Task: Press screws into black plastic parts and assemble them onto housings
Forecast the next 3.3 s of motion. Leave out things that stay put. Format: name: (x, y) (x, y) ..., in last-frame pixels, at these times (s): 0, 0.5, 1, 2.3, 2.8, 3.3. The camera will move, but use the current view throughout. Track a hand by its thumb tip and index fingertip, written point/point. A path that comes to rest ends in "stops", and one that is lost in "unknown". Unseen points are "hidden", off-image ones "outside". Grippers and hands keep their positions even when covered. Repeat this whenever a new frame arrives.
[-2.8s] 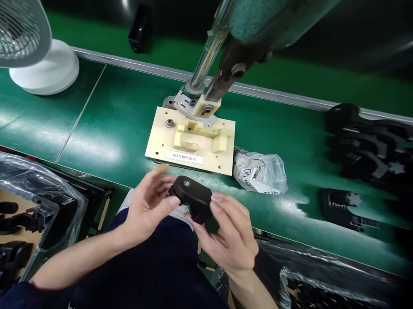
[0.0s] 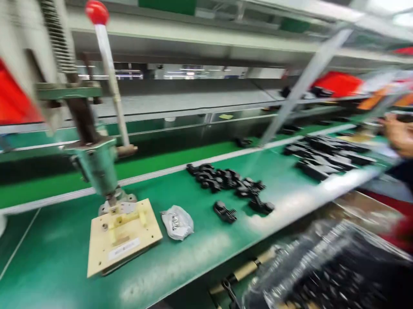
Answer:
black plastic clamp part: hidden outside outside outside outside (117, 272)

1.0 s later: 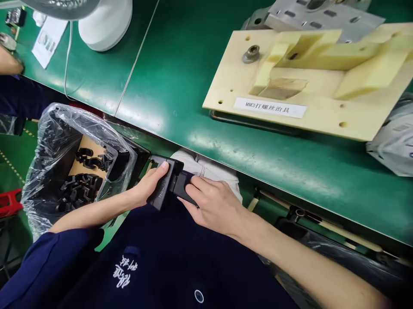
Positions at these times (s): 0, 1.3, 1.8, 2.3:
black plastic clamp part: (186, 186) (179, 186) (177, 159) (268, 142)
black plastic housing: (163, 182) (162, 188) (157, 175) (213, 149)
left hand: (171, 158)/(172, 179) (167, 169)/(163, 188) (149, 155)/(163, 164) (211, 160)/(210, 156)
right hand: (183, 194)/(190, 195) (177, 192)/(185, 191) (177, 190)/(180, 169) (227, 182)/(233, 154)

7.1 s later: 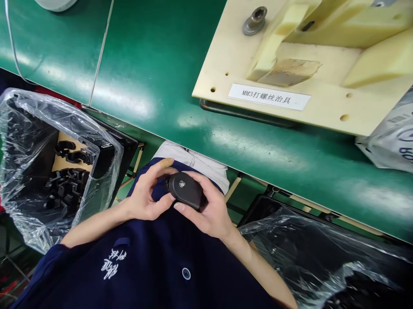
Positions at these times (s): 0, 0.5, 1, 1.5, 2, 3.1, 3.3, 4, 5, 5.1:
black plastic clamp part: (186, 190) (182, 196) (180, 195) (180, 190) (177, 190) (181, 188) (181, 188) (184, 189) (180, 189) (180, 189)
left hand: (176, 194)/(175, 157) (174, 201)/(178, 164) (172, 201)/(173, 166) (169, 192)/(173, 168) (171, 193)/(170, 161) (177, 188)/(165, 164) (178, 192)/(166, 165) (178, 192)/(171, 169) (174, 185)/(174, 169) (174, 185)/(174, 169)
right hand: (175, 200)/(181, 172) (178, 201)/(176, 181) (176, 200)/(174, 178) (171, 195)/(182, 167) (171, 196)/(183, 168) (171, 194)/(179, 171) (171, 196)/(178, 172) (174, 196)/(180, 172) (171, 193)/(184, 166) (172, 193)/(184, 165)

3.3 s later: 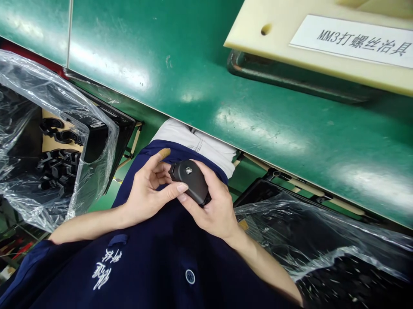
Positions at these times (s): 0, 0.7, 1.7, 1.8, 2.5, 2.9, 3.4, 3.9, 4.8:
left hand: (187, 185)/(171, 151) (186, 185)/(177, 155) (181, 176)/(180, 155) (181, 176)/(181, 156) (178, 173)/(181, 152) (183, 176)/(184, 156) (188, 181)/(190, 161) (187, 180)/(192, 160) (189, 182)/(188, 164)
right hand: (177, 188)/(187, 160) (181, 189)/(189, 160) (177, 184)/(195, 153) (177, 184)/(196, 152) (182, 184)/(192, 154) (182, 189)/(188, 159) (183, 190)/(188, 160) (183, 188)/(191, 158) (185, 190)/(187, 163)

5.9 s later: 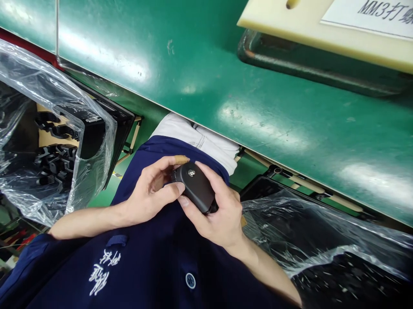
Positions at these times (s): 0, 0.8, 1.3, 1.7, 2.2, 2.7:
black plastic clamp part: (195, 185) (193, 187) (193, 186) (197, 181) (191, 174) (193, 172)
left hand: (187, 184)/(191, 161) (184, 185)/(188, 164) (182, 185)/(189, 161) (185, 186)/(188, 159) (186, 187)/(178, 153) (184, 183)/(179, 153)
right hand: (181, 192)/(191, 160) (178, 193)/(190, 159) (178, 190)/(191, 159) (186, 192)/(190, 158) (199, 184)/(185, 156) unknown

